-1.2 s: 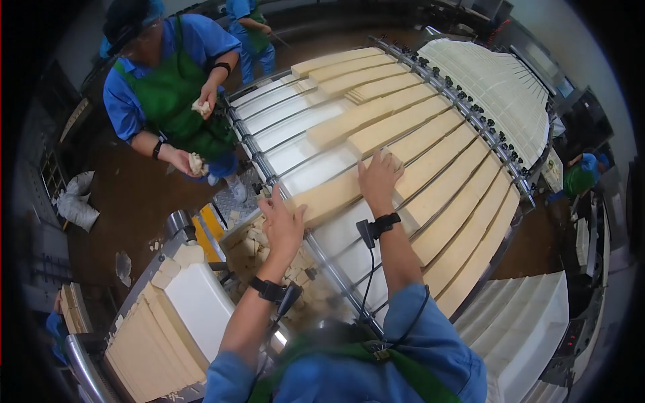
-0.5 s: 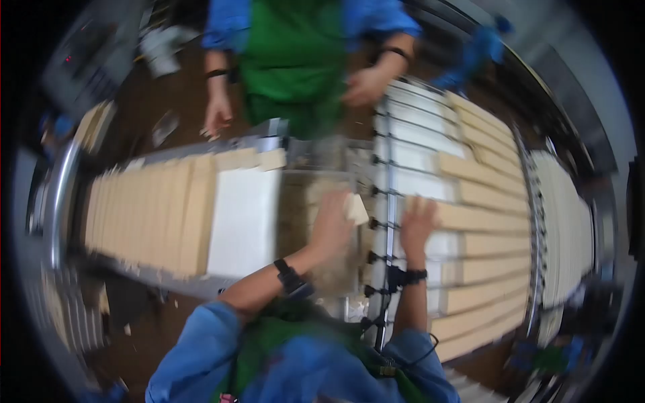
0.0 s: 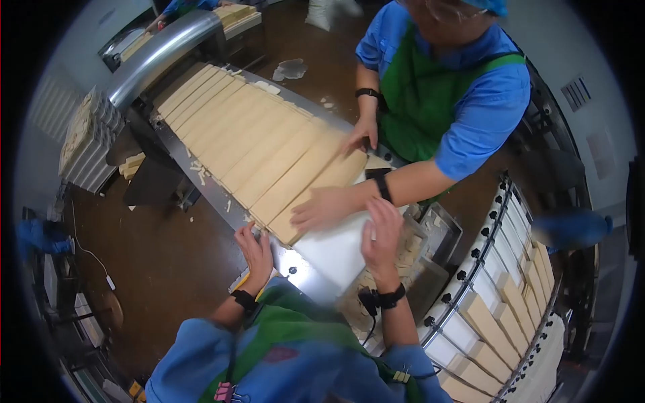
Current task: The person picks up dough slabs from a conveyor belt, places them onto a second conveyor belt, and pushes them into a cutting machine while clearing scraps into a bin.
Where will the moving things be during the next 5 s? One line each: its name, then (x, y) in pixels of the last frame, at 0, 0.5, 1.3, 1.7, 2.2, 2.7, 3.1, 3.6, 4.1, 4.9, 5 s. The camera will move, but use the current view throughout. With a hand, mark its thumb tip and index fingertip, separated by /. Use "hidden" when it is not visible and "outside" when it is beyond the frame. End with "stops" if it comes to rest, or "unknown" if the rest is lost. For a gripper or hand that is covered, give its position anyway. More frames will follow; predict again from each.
long dough slab: (299, 181) (290, 185) (317, 196) (346, 218) (435, 297) (466, 336) (482, 350) (481, 354) (482, 356) stops
left hand: (263, 233)/(251, 222) (273, 220)/(257, 201) (293, 226)/(278, 202) (309, 239)/(305, 206) (391, 285)/(412, 265) (465, 331)/(480, 315) (463, 321)/(481, 319) (391, 304)/(401, 298) (363, 317)/(373, 315) (347, 317)/(357, 315) (348, 318)/(358, 316)
right hand: (369, 223)/(370, 202) (314, 154)/(321, 144) (348, 163)/(364, 159) (385, 209)/(399, 209) (472, 315)/(478, 318) (478, 344)/(485, 351) (455, 326)/(475, 325) (454, 324)/(461, 322) (456, 324)/(460, 323) (454, 321)/(456, 321) (455, 319)/(459, 319)

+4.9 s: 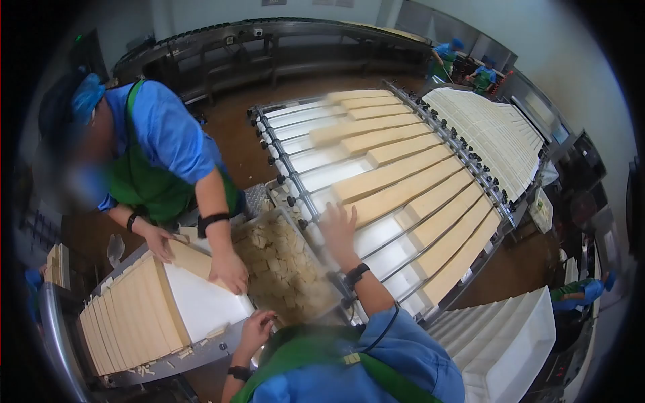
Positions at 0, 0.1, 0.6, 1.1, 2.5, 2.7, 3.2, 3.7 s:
long dough slab: (391, 198) (389, 199) (374, 205) stops
long dough slab: (164, 305) (164, 305) (164, 305) (174, 296) (276, 265) (338, 250) (365, 240) (388, 228)
flat dough scraps: hidden hidden (177, 242) (164, 251) hidden hidden hidden hidden
left hand: (272, 323)/(273, 314) (270, 323)/(273, 314) (247, 328)/(248, 319) (184, 340)/(166, 344) (241, 297)/(222, 276) (304, 281)/(294, 252) (351, 247)/(336, 224) (353, 244)/(348, 223)
right hand: (321, 225)/(324, 223) (323, 222)/(327, 217) (325, 227)/(322, 202) (172, 269)/(165, 256) (298, 231)/(310, 222) (381, 213)/(387, 209) (393, 209)/(404, 214) (361, 242)/(374, 225)

